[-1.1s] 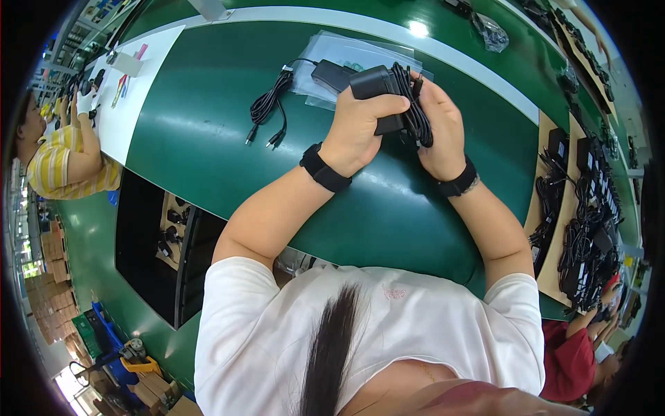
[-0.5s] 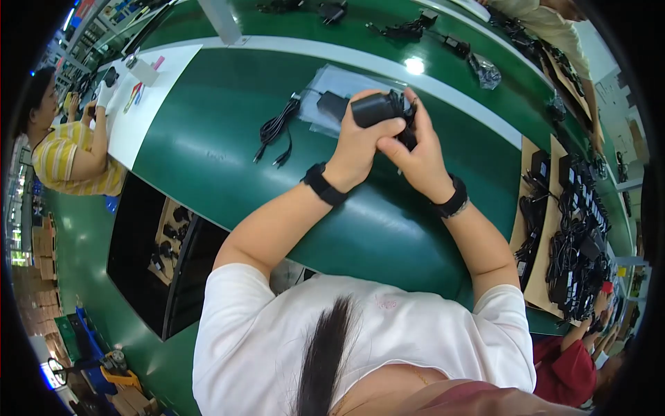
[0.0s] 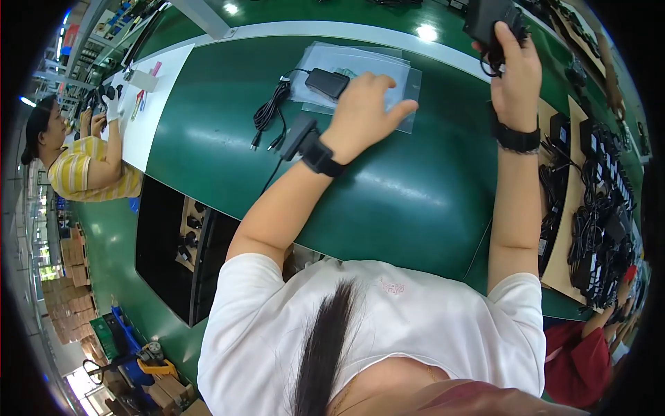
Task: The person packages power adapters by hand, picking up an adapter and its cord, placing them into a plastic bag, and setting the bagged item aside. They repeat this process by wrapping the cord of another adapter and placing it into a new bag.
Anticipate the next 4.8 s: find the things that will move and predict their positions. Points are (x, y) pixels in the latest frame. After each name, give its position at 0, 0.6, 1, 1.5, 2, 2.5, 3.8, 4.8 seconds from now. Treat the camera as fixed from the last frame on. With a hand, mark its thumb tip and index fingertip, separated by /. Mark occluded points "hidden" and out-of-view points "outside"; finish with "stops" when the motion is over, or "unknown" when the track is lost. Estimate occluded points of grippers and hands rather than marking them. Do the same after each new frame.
black power adapter with coiled cord: (492, 23) (543, 64) (483, 45) (444, 68) (403, 104) (438, 61) (400, 51) (345, 91)
clear plastic bag: (364, 67) (378, 80) (363, 90) (403, 97) (392, 83) (413, 25) (377, 25) (356, 93)
left hand: (410, 105)/(386, 78) (378, 71)/(374, 80) (375, 96)/(365, 104) (407, 102)/(381, 104) (404, 75)/(392, 84) (421, 89)/(411, 83) (400, 56)/(360, 26) (357, 88)/(358, 77)
right hand: (502, 28)/(496, 22) (564, 38)/(556, 24) (500, 40)/(490, 39) (449, 68)/(447, 62) (402, 118)/(402, 84) (455, 54)/(444, 55) (408, 42)/(403, 19) (360, 102)/(358, 64)

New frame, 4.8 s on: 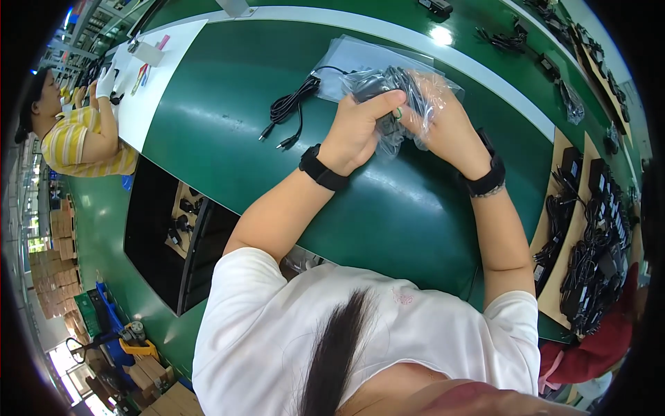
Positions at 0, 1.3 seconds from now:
black power adapter with coiled cord: (387, 96) (364, 81)
clear plastic bag: (400, 102) (370, 83)
left hand: (401, 95)/(402, 84) (375, 80)/(373, 62)
right hand: (400, 111)/(405, 70) (417, 88)/(415, 67)

